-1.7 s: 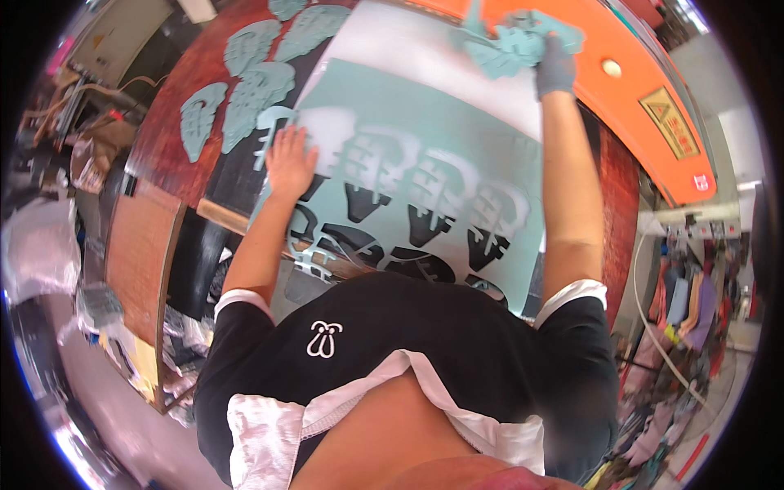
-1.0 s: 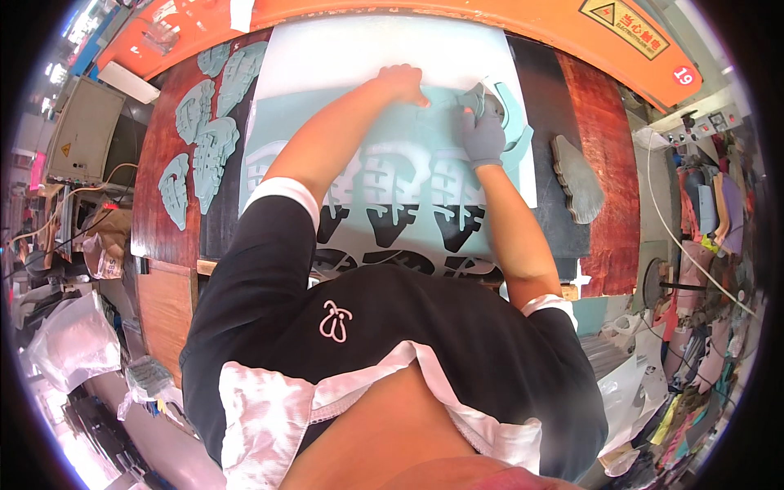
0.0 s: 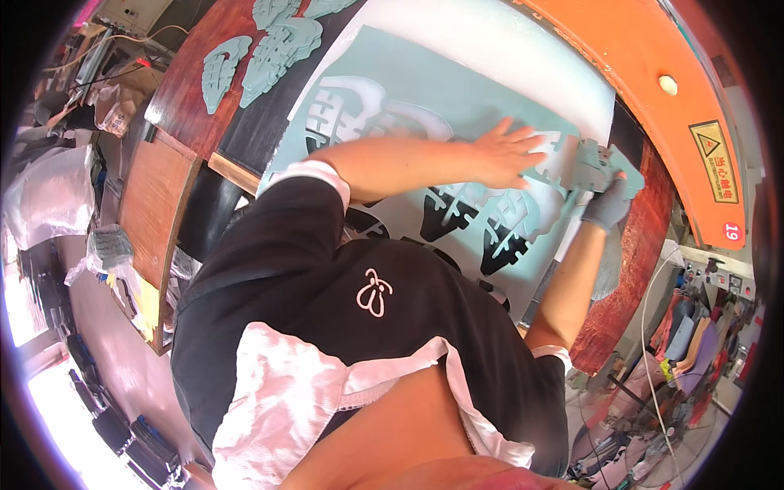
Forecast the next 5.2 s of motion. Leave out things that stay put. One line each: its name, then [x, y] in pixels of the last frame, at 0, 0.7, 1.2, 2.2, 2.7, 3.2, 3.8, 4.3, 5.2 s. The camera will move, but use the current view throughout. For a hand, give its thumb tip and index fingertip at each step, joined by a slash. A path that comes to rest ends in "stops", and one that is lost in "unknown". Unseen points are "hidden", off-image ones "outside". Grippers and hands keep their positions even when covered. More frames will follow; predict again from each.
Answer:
bunch of teal cut-out pieces: [600, 169] [685, 237] [533, 238] [427, 144] [211, 56] [213, 69] [213, 69] [213, 69] hidden
teal sheet with cut-out holes: [435, 132] [435, 132] [435, 132] [435, 132] [435, 132] [427, 162] [432, 182] [441, 218] [342, 392]
left hand: [525, 183]/[544, 153] [508, 208]/[531, 186] [540, 243]/[556, 179] [407, 95]/[418, 107] [202, 74]/[221, 67] [275, 105]/[267, 99] [285, 130]/[276, 119] [340, 74]/[342, 84] [429, 313]/[446, 303]
right hand: [621, 175]/[619, 167] [717, 244]/[711, 236] [578, 216]/[571, 199] [456, 189]/[461, 153] [517, 221]/[525, 205] [558, 200]/[575, 196] [542, 216]/[556, 219] [524, 316]/[530, 300] [333, 442]/[337, 432]

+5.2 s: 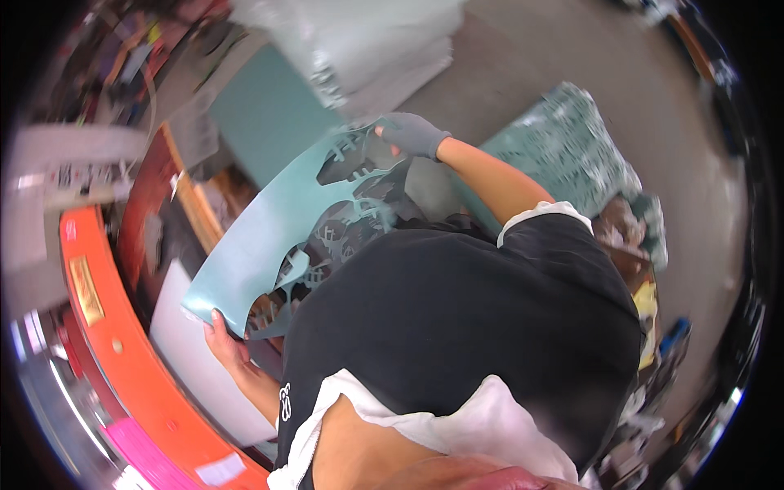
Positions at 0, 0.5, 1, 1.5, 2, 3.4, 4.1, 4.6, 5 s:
teal sheet with cut-out holes: [312, 227] [499, 38] [607, 131] [557, 160] [557, 160] hidden hidden hidden hidden
left hand: [212, 310]/[211, 301] outside [509, 53]/[530, 59] [399, 180]/[397, 175] [357, 204]/[355, 204] [196, 197]/[189, 201] [247, 142]/[238, 143] [297, 101]/[306, 105] [296, 100]/[301, 105]

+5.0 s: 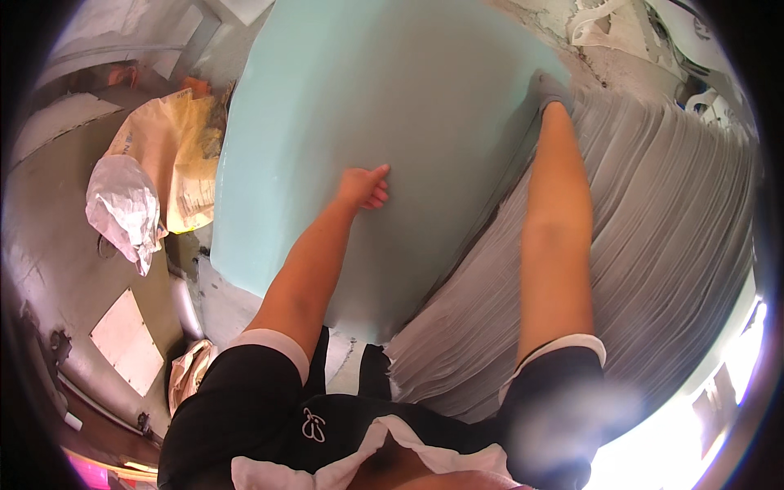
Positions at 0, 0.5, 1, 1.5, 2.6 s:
plain teal sheet: [380, 147] [378, 149] [376, 150] [385, 149] outside
left hand: [389, 168]/[382, 187] [389, 166]/[384, 187] [390, 166]/[383, 188] [386, 153]/[392, 168] outside
right hand: [531, 71]/[543, 78] [534, 74]/[549, 80] [510, 77]/[513, 76] [445, 143]/[451, 146] outside

